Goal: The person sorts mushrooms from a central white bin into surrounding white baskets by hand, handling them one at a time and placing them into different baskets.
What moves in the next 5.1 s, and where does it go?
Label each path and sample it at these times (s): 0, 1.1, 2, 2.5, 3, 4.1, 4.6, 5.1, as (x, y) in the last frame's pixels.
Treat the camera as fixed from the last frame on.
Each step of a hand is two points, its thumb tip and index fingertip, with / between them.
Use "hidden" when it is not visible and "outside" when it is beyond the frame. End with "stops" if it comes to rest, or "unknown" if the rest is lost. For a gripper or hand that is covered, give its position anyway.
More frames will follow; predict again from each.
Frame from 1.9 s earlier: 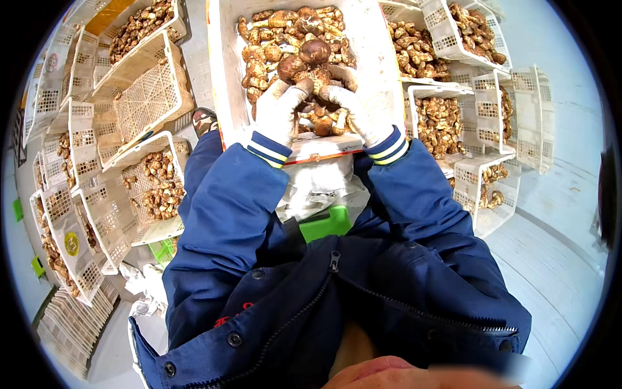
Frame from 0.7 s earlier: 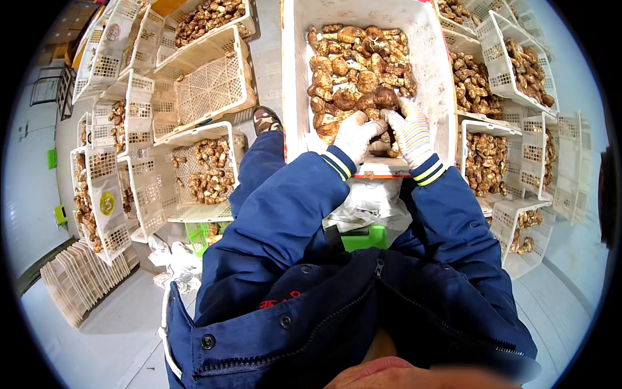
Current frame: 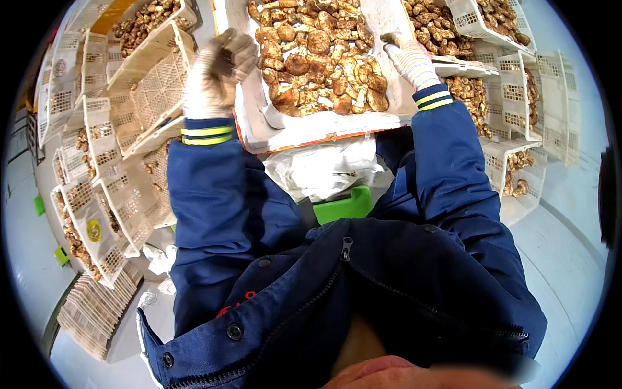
large pale-capped mushroom: hidden hidden (345, 59) (353, 55) (333, 46) (347, 53) (339, 72) (345, 77)
left hand: (205, 40)/(226, 34) (231, 59)/(255, 52) (247, 57)/(270, 51) (339, 86)/(350, 76) (342, 80)/(323, 53) (310, 57)/(319, 52) (335, 69)/(328, 51) (309, 55)/(313, 49)
right hand: (385, 46)/(386, 40) (347, 63)/(348, 56) (344, 62)/(345, 44) (368, 62)/(357, 18) (338, 72)/(335, 66) (368, 71)/(363, 39) (354, 81)/(341, 54) (352, 93)/(336, 68)

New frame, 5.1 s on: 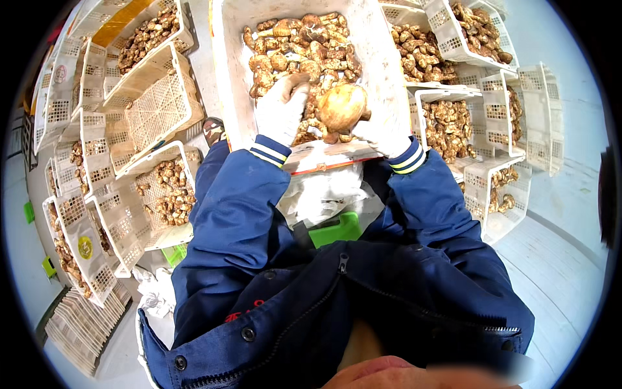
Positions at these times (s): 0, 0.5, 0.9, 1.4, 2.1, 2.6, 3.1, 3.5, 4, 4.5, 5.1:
large pale-capped mushroom: (341, 109) (362, 75) (364, 80) (357, 79) (367, 65) (486, 126) hidden hidden hidden hidden hidden
left hand: (309, 87)/(312, 81) (348, 118)/(359, 123) (359, 129)/(356, 129) (356, 128)/(356, 121) (342, 132)/(332, 127) (339, 139)/(334, 138) (315, 112)/(306, 118) (333, 166)/(326, 163) (327, 157)/(322, 154) (327, 148)/(323, 141) (342, 122)/(337, 110)
right hand: (347, 124)/(332, 100) (366, 95)/(347, 76) (364, 90)/(346, 85) (362, 90)/(335, 86) (365, 93)/(361, 86) (493, 117)/(485, 114) (395, 73)/(392, 65) (344, 88)/(354, 81) (338, 98)/(343, 85) (341, 89)/(346, 80) (351, 105)/(346, 96)

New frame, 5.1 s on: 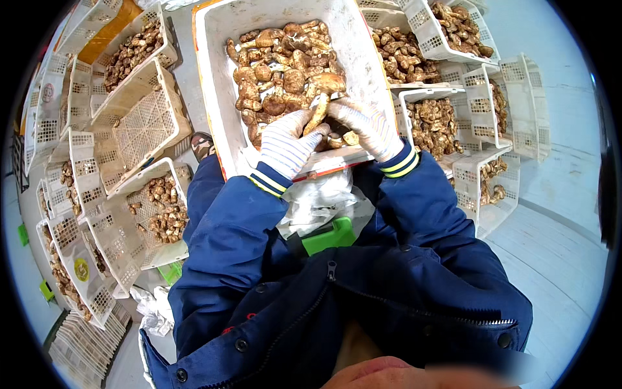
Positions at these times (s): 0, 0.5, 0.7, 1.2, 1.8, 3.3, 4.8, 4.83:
brown-capped mushroom with pale stem: (322, 99) (351, 95) (347, 99) hidden hidden hidden hidden hidden
long brown mushroom: hidden hidden hidden hidden hidden (333, 104) (356, 111) (352, 109)
left hand: (329, 130)/(324, 118) (340, 134)/(337, 142) (338, 136)/(338, 144) (340, 148)/(334, 143) (330, 182)/(325, 169) (328, 158)/(327, 157) (323, 160)/(316, 112) (335, 161)/(328, 110)
right hand: (337, 113)/(332, 104) (348, 102)/(337, 104) (349, 99)/(336, 105) (410, 24)/(404, 23) (337, 103)/(342, 100) (333, 94)/(335, 82) (331, 121)/(329, 115) (343, 117)/(341, 109)

